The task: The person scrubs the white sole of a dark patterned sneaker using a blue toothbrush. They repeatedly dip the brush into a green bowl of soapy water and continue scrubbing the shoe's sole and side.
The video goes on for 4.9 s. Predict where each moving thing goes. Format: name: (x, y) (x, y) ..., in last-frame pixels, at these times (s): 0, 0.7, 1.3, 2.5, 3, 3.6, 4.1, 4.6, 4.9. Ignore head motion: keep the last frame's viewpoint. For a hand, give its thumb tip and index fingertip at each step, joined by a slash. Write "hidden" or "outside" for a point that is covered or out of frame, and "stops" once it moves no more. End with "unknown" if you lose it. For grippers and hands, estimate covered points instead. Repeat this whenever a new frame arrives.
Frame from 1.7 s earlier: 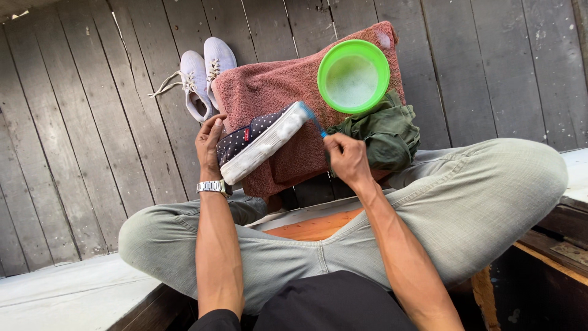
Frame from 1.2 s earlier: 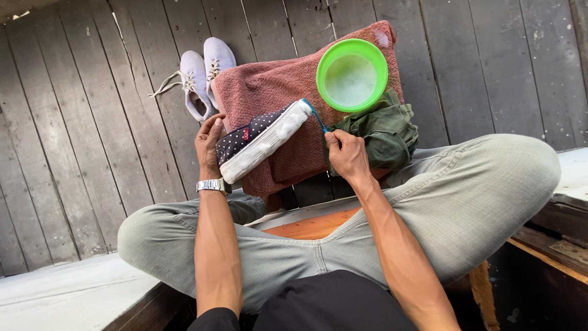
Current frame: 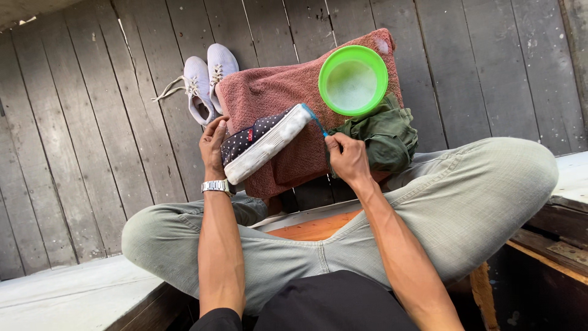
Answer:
blue toothbrush: (319, 123) (313, 127) (324, 124) (321, 121) (322, 122) (317, 139) (306, 154) (314, 129) (317, 124)
right hand: (328, 134)/(331, 148) (323, 138)/(329, 152) (333, 129)/(334, 150) (331, 134)/(334, 150) (330, 134)/(331, 151) (315, 156)/(308, 168) (303, 170)/(298, 184) (325, 143)/(322, 153) (329, 137)/(326, 149)

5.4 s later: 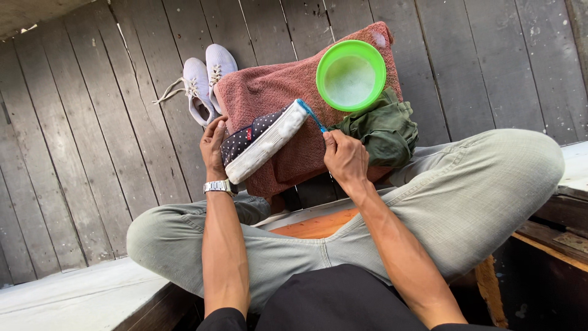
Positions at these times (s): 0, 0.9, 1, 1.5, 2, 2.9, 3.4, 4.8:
dark polka-dot sneaker with white sole: (263, 140) (263, 141) (262, 140) (263, 139) (264, 139) (264, 139) (263, 138) (273, 127)
blue toothbrush: (315, 118) (322, 114) (316, 119) (315, 121) (312, 126) (312, 125) (305, 128) (318, 126)
left hand: (222, 123)/(222, 118) (222, 124)/(221, 117) (222, 124)/(222, 117) (222, 123)/(222, 117) (222, 121)/(222, 114) (221, 121)/(223, 115) (222, 122)/(224, 116) (235, 94)/(239, 89)
right hand: (327, 132)/(328, 143) (334, 129)/(334, 141) (329, 134)/(329, 146) (326, 137)/(329, 146) (325, 141)/(323, 150) (324, 141)/(322, 152) (318, 142)/(320, 154) (331, 139)/(327, 156)

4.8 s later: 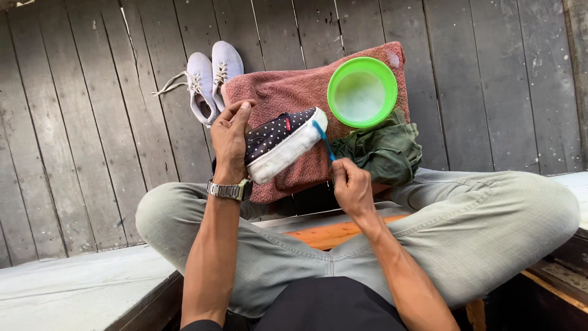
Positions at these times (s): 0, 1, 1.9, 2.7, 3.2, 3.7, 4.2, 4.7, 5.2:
blue toothbrush: (326, 143) (332, 137) (322, 146) (302, 167) (312, 164) (308, 171) (312, 171) (314, 164) (306, 187)
left hand: (247, 106)/(252, 101) (246, 105)/(251, 99) (250, 101)/(255, 94) (252, 100)/(258, 95) (254, 101)/(259, 96) (258, 101)/(262, 98) (260, 103)/(264, 98) (258, 102)/(263, 98) (263, 103)/(268, 100)
right hand: (338, 158)/(333, 174) (342, 160)/(338, 169) (341, 164)/(332, 181) (319, 189)/(320, 198) (329, 184)/(328, 193) (325, 190)/(324, 196) (326, 194)/(331, 194) (331, 185)/(328, 194) (322, 209)/(327, 199)

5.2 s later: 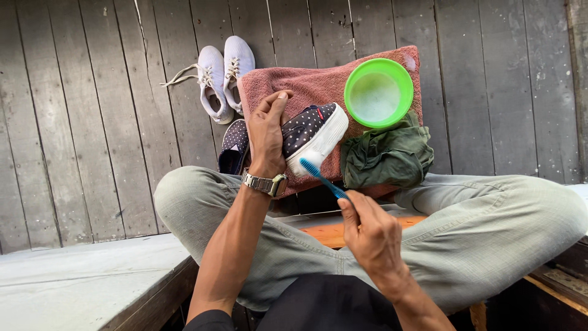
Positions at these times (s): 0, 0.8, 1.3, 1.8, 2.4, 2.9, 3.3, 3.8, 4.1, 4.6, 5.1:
blue toothbrush: (326, 181) (327, 178) (330, 176) (339, 176) (329, 179) (336, 186) (337, 184) (343, 168) (338, 157) (341, 155) (329, 152)
left hand: (286, 96)/(291, 93) (288, 98)/(291, 93) (293, 95)/(296, 92) (299, 93)/(303, 90) (299, 97)/(303, 95) (288, 89)/(292, 86) (290, 92)/(294, 87) (293, 98)/(297, 94) (286, 94)/(290, 91) (268, 100)/(273, 96) (268, 102)/(272, 97)
right hand: (342, 203)/(346, 193) (344, 199)/(347, 193) (348, 197)/(352, 191) (358, 196)/(360, 191) (352, 197)/(352, 194) (359, 204)/(358, 201) (357, 202)/(357, 199) (358, 187)/(353, 190) (355, 176)/(346, 186) (356, 174)/(351, 183) (345, 168)/(341, 179)

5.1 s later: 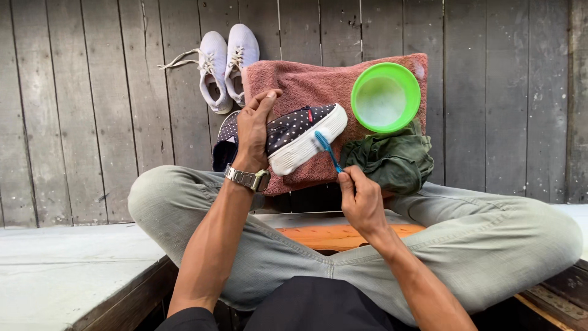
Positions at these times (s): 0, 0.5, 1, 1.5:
blue toothbrush: (331, 154) (326, 156) (330, 150) (340, 143)
right hand: (346, 172)/(340, 182) (339, 177)/(338, 180) (344, 167)/(340, 177) (351, 162)/(350, 170)

